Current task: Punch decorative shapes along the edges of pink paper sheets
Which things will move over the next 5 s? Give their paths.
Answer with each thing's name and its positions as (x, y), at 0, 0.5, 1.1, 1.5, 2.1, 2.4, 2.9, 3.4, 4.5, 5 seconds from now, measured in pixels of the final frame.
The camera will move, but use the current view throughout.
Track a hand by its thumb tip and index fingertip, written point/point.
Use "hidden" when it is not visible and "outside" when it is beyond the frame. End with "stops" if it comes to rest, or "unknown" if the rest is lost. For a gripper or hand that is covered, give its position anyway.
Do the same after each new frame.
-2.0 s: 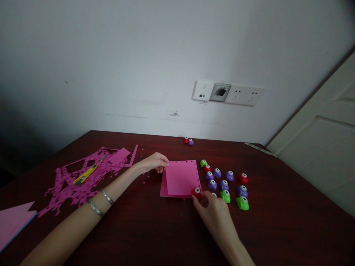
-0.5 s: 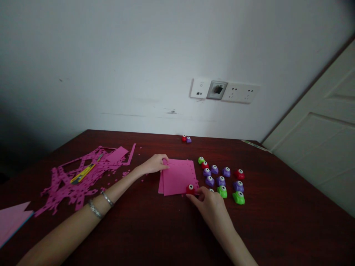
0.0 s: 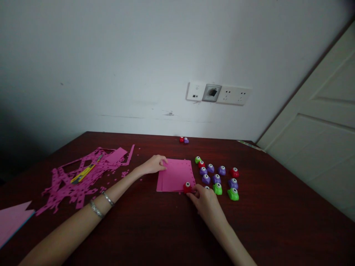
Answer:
red craft punch: (187, 188) (187, 188) (187, 190) (188, 190) (187, 189) (187, 188) (187, 190) (186, 190) (203, 197) (225, 203)
left hand: (166, 168)/(167, 165) (167, 166)/(168, 163) (185, 171)/(179, 179) (194, 184)/(183, 191) (191, 186)/(181, 191) (192, 187)/(182, 191) (193, 189)/(180, 192) (179, 182)/(177, 177) (178, 185)/(177, 177) (178, 185)/(177, 177)
right hand: (191, 193)/(190, 194) (190, 192)/(191, 192) (187, 182)/(197, 195) (191, 177)/(196, 182) (188, 187)/(193, 193) (187, 186)/(192, 193) (186, 186)/(193, 194) (186, 186)/(194, 189) (201, 201)/(206, 206) (223, 206)/(228, 210)

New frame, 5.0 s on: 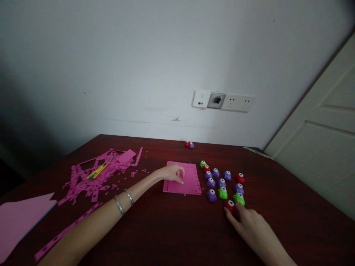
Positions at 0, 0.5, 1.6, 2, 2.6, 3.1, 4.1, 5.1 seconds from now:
red craft punch: (187, 144) (187, 144) (187, 144) (187, 144) (187, 143) (186, 142) (182, 169) (187, 173)
left hand: (184, 185)/(183, 179) (184, 185)/(183, 179) (167, 167)/(169, 164) (171, 158)/(173, 158) (189, 147)/(186, 143) (188, 146)/(186, 145) (183, 176)/(185, 169) (182, 179)/(187, 173)
right hand: (228, 209)/(233, 213) (211, 209)/(207, 202) (198, 200)/(194, 191) (197, 200)/(193, 191) (197, 199)/(194, 188) (198, 199)/(194, 192) (197, 201)/(195, 199) (185, 174)/(190, 180)

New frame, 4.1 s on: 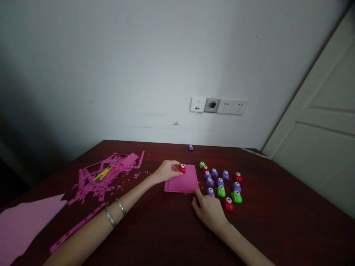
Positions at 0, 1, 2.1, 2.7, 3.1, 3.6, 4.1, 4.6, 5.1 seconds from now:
red craft punch: (182, 168) (186, 171) (189, 185) (191, 184) (195, 182) (199, 179) (200, 178) stops
small pink paper sheet with punched edges: (183, 178) (183, 178) (183, 177) (184, 176) (183, 168) stops
left hand: (183, 174)/(184, 169) (182, 177)/(186, 172) (173, 170)/(171, 167) (173, 166)/(171, 166) (172, 158)/(172, 160) stops
right hand: (196, 198)/(195, 196) (184, 172)/(189, 178) (190, 190)/(193, 197) (192, 188)/(194, 194) (195, 186)/(198, 192) (197, 182)/(201, 189) (199, 181)/(204, 189) stops

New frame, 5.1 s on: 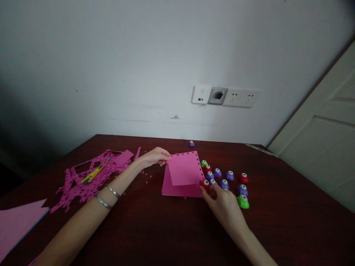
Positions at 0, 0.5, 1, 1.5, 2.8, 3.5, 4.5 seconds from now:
red craft punch: (205, 185) (203, 185) (196, 186) (190, 186) (187, 187) stops
small pink paper sheet with punched edges: (185, 168) (186, 170) (186, 170) (183, 173) (182, 176) stops
left hand: (172, 159)/(171, 161) (174, 160)/(172, 162) (173, 161)/(172, 163) (171, 164)/(170, 165) (176, 174)/(177, 166) (177, 189)/(185, 167) (180, 172)/(184, 165)
right hand: (203, 187)/(208, 196) (201, 189)/(207, 195) (195, 189)/(200, 194) (190, 189)/(194, 193) (201, 192)/(199, 187) (193, 192)/(191, 189) (190, 182)/(200, 190)

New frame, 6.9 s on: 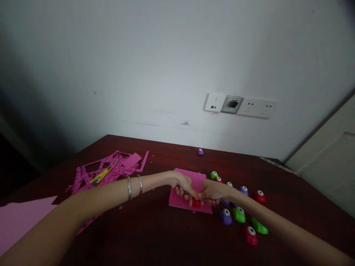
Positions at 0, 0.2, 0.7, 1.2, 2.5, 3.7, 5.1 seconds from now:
red craft punch: (196, 202) (196, 202) (197, 203) (195, 200) (238, 177) stops
left hand: (203, 200)/(189, 207) (204, 203)/(190, 208) (190, 193)/(189, 189) (189, 195)/(189, 188) (190, 195)/(188, 187) (190, 184)/(189, 185) (204, 153)/(199, 153)
right hand: (193, 198)/(204, 206) (196, 198)/(206, 207) (195, 207)/(205, 211) (195, 204)/(201, 207) (238, 179)/(245, 185) (205, 219)/(194, 212) (205, 217)/(195, 208)

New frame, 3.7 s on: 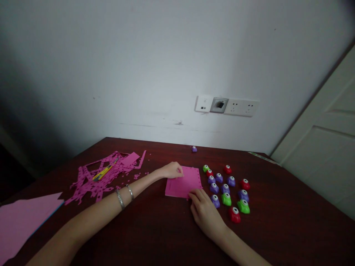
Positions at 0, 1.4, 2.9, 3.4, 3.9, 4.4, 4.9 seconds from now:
purple craft punch: (194, 149) (195, 149) (184, 174) (186, 179) (185, 182) (190, 193) (191, 193)
left hand: (184, 176)/(183, 176) (197, 150)/(193, 150) (182, 179)/(185, 173) (184, 183)/(188, 178) (180, 185)/(186, 179) (176, 173)/(173, 167) (177, 174)/(175, 165)
right hand: (195, 202)/(186, 197) (195, 200)/(188, 195) (194, 203)/(186, 197) (190, 186)/(190, 182) (186, 187)/(190, 192) (192, 197)/(196, 203) (193, 197)/(197, 203)

